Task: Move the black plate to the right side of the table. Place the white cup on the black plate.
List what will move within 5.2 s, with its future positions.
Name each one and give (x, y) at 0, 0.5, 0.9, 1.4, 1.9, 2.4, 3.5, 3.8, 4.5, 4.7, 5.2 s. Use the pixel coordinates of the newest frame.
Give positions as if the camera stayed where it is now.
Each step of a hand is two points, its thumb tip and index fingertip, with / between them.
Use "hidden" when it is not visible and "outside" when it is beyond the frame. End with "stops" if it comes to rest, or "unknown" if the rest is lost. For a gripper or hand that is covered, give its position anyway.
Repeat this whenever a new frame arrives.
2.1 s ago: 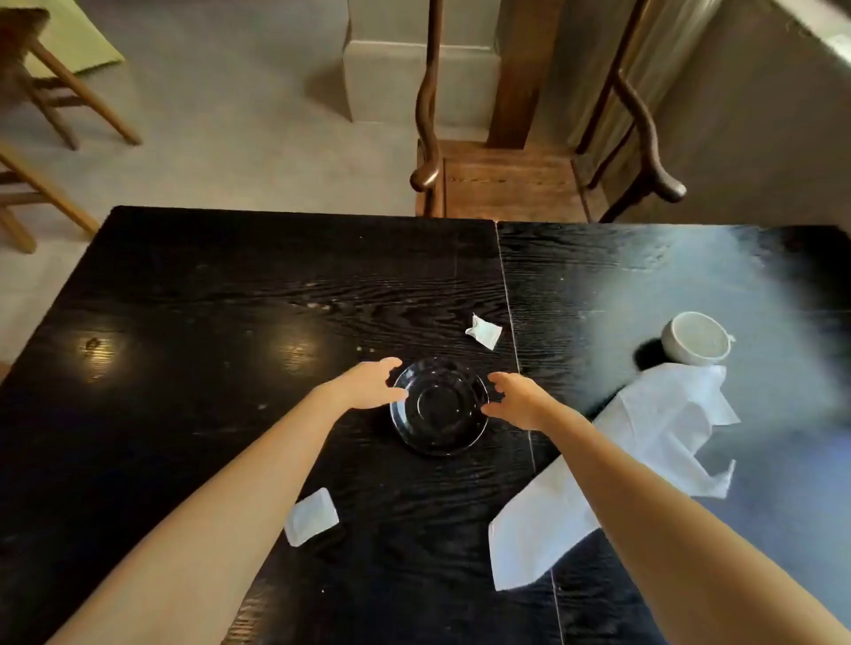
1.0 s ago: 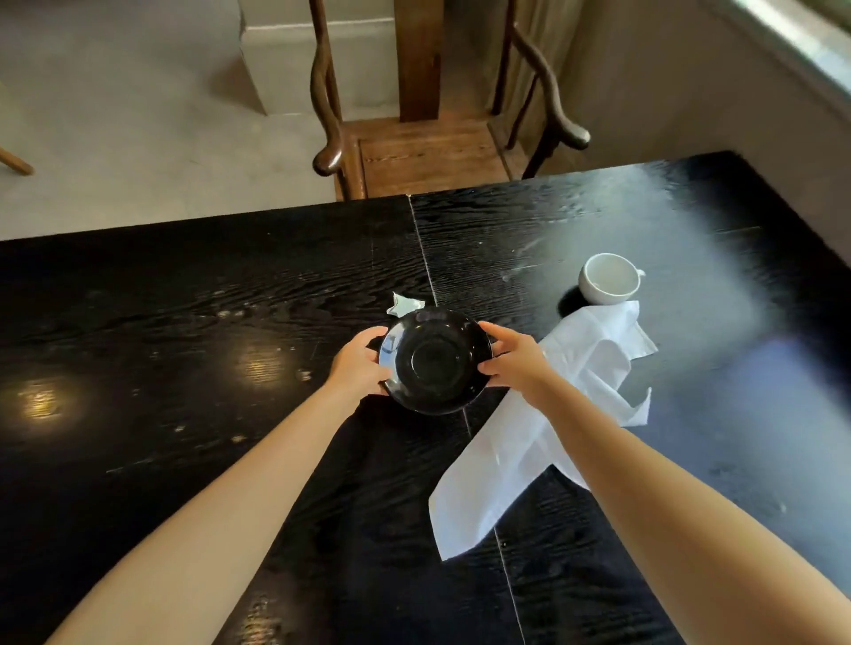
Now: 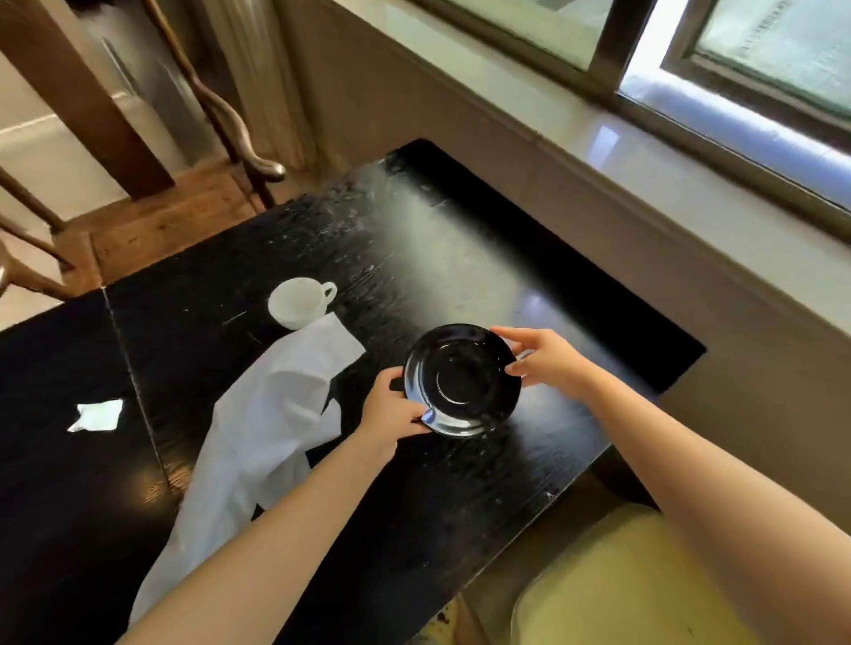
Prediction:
black plate: (461, 380) (540, 420) (539, 430) stops
white cup: (298, 303) (298, 303) (298, 303) (298, 303) (298, 303) (298, 303) (312, 284) (345, 259) (523, 320) (540, 362) (548, 412)
left hand: (429, 414)/(412, 374) (513, 449)/(496, 413) (512, 458)/(496, 423) (477, 411)/(463, 401) (334, 343)/(326, 340) (250, 306)/(251, 315) (301, 313)/(306, 276) (334, 295)/(338, 249) (510, 358)/(510, 305) (525, 402)/(524, 347) (539, 448)/(531, 396)
right hand: (520, 372)/(491, 334) (593, 408)/(568, 372) (588, 418)/(565, 381) (577, 396)/(575, 371) (437, 337)/(437, 331) (343, 279)/(349, 285) (356, 277)/(340, 281) (392, 257)/(381, 256) (558, 318)/(550, 312) (574, 353)/(561, 349) (573, 393)/(565, 394)

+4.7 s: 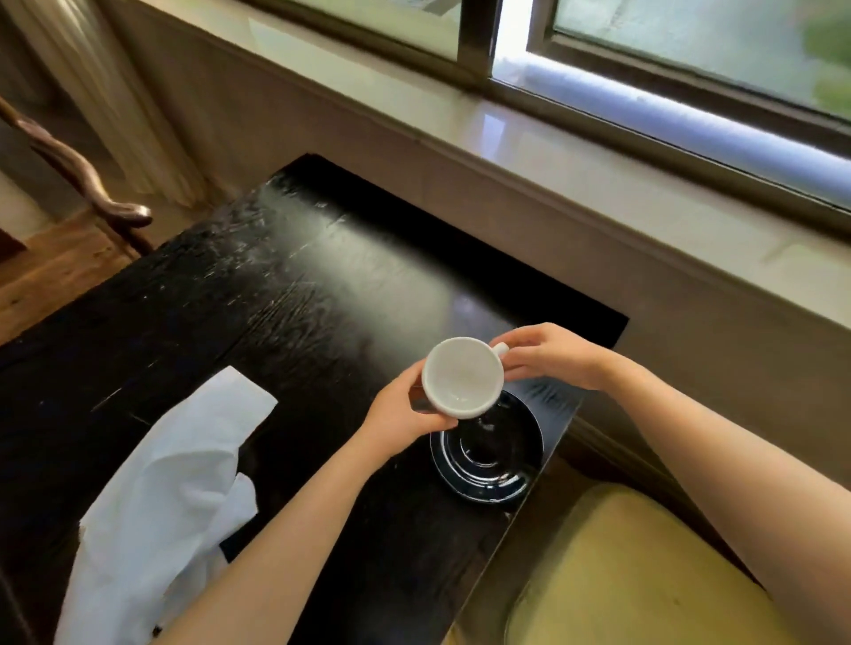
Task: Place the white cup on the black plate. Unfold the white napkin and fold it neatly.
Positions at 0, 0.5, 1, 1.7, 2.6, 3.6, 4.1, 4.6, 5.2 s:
white cup: (463, 378) (484, 427) (489, 433) (490, 434) hidden (489, 436) stops
white cloth napkin: (162, 503) (162, 503) (162, 503) (162, 503) (141, 587) (192, 526) (119, 514) (53, 426) (123, 484)
left hand: (457, 425)/(445, 363) (484, 470)/(466, 412) (493, 475)/(471, 422) (474, 483)/(447, 414) (26, 571)/(30, 567) (95, 631)/outside outside outside outside
right hand: (497, 359)/(484, 356) (508, 400)/(501, 401) (514, 399)/(506, 397) (524, 397)/(520, 388) (170, 497)/(186, 459) (92, 587)/(106, 581) outside outside (179, 314)/(198, 298)

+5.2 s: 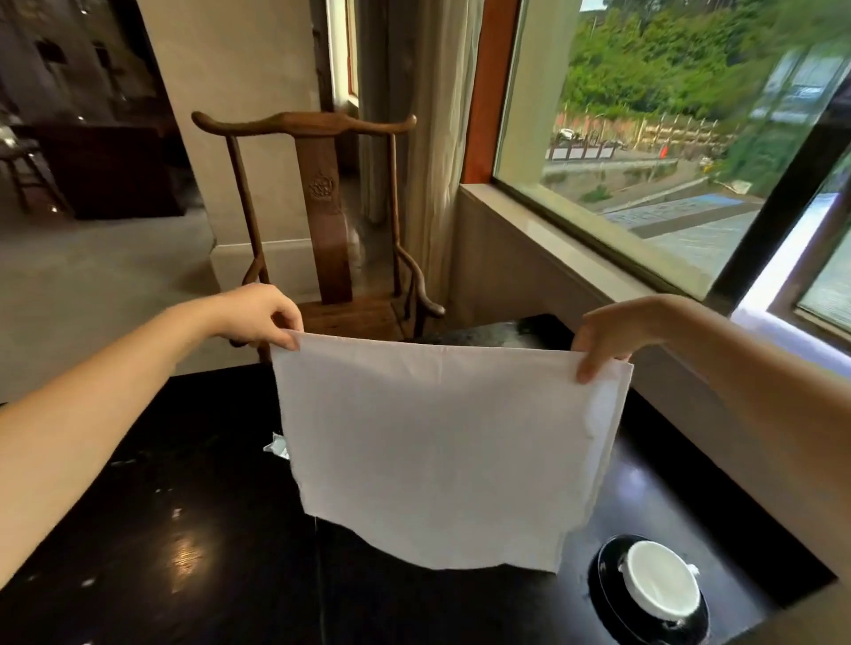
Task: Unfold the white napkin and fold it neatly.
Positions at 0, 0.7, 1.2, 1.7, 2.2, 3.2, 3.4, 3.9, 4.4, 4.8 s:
white cloth napkin: (445, 450) (453, 324) (443, 448) (438, 490) stops
left hand: (297, 348)/(297, 349) (331, 258)/(335, 261) (321, 494)/(325, 501) (352, 553)/(349, 529) (413, 486)/(410, 469) (403, 429)/(393, 407) (406, 419)/(392, 400) (399, 408)/(390, 389) (400, 457)/(392, 438) (365, 479)/(354, 453)
right hand: (583, 384)/(585, 381) (589, 300)/(582, 296) (546, 519)/(535, 509) (484, 590)/(494, 539) (425, 515)/(430, 493) (457, 411)/(467, 396) (472, 412)/(482, 396) (474, 411)/(483, 395) (418, 453)/(423, 435) (473, 488)/(482, 464)

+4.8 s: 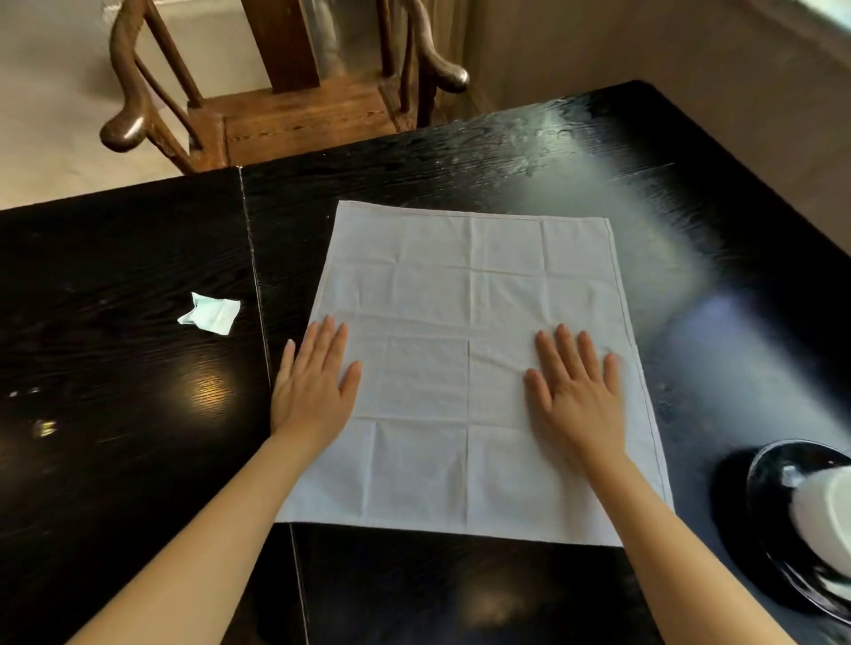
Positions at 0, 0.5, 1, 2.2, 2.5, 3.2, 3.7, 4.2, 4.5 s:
white cloth napkin: (469, 359) (469, 359) (471, 356) (472, 354) (475, 338) (475, 303) stops
left hand: (353, 362)/(332, 321) (401, 453)/(386, 403) (374, 519)/(384, 434) (284, 422)/(316, 434) (327, 316)/(337, 316) (349, 222)/(350, 226) (435, 249)/(423, 230) (403, 258)/(383, 228) (431, 262)/(413, 232)
right hand: (534, 373)/(543, 331) (458, 463)/(471, 411) (525, 520)/(511, 475) (605, 447)/(595, 438) (640, 346)/(642, 352) (618, 248)/(616, 263) (488, 245)/(489, 227) (551, 268)/(558, 243) (496, 278)/(506, 257)

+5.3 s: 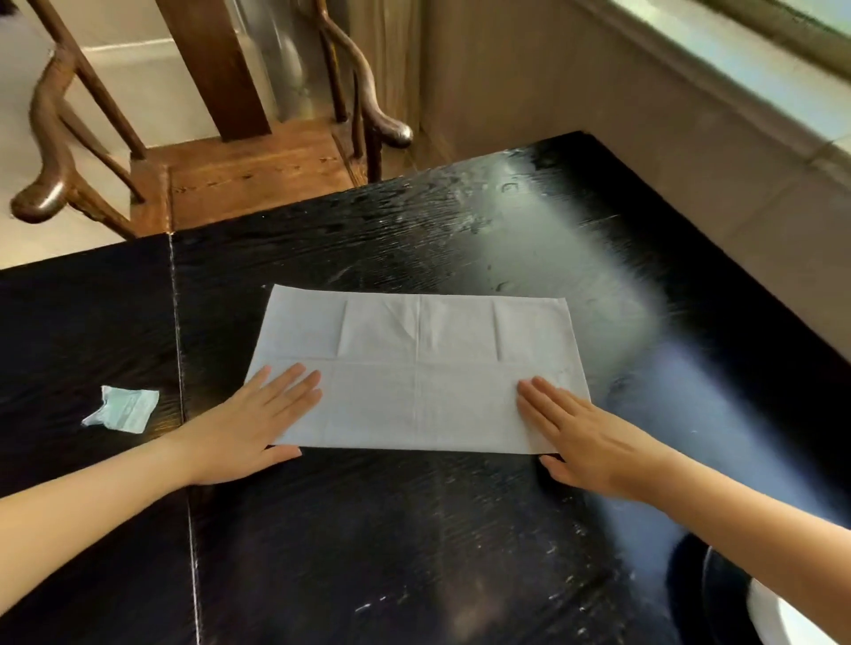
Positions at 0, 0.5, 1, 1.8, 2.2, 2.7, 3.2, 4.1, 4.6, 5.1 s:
white cloth napkin: (419, 370) (418, 362) (421, 339) (421, 335) (421, 335) (421, 335) (421, 336) (380, 331) stops
left hand: (301, 439)/(313, 383) (262, 426)/(294, 384) (260, 300)/(269, 312) (369, 313)/(368, 284) (342, 321)/(318, 288) (322, 321)/(295, 288) (428, 339)/(418, 301) (406, 334)/(402, 298) (419, 338)/(414, 304) (302, 326)/(253, 298)
right hand: (541, 443)/(532, 398) (562, 422)/(551, 411) (578, 314)/(588, 337) (405, 317)/(399, 291) (449, 329)/(447, 298) (497, 328)/(505, 295) (557, 346)/(594, 335) (441, 355)/(432, 330) (453, 320)/(449, 289) (424, 330)/(427, 301)

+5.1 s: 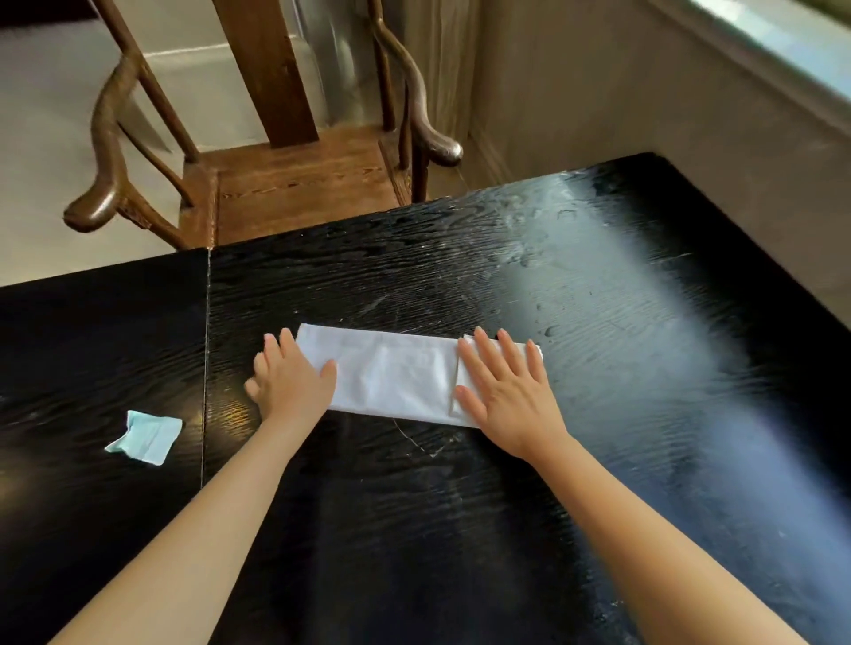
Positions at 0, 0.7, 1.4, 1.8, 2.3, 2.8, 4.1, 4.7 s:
white cloth napkin: (410, 376) (431, 419) (446, 430) (446, 430) (446, 432) (506, 465) (498, 461) (500, 475)
left hand: (330, 360)/(283, 326) (348, 357)/(362, 339) (435, 443)/(435, 411) (429, 413)/(426, 379) (404, 404)/(395, 396) (485, 444)/(485, 416) (491, 482)/(482, 422) (486, 454)/(490, 446)
right hand: (460, 380)/(465, 342) (455, 452)/(483, 408) (456, 467)/(483, 421) (439, 435)/(448, 384) (445, 431)/(454, 379) (529, 390)/(504, 418) (513, 454)/(527, 408) (525, 438)/(529, 401)

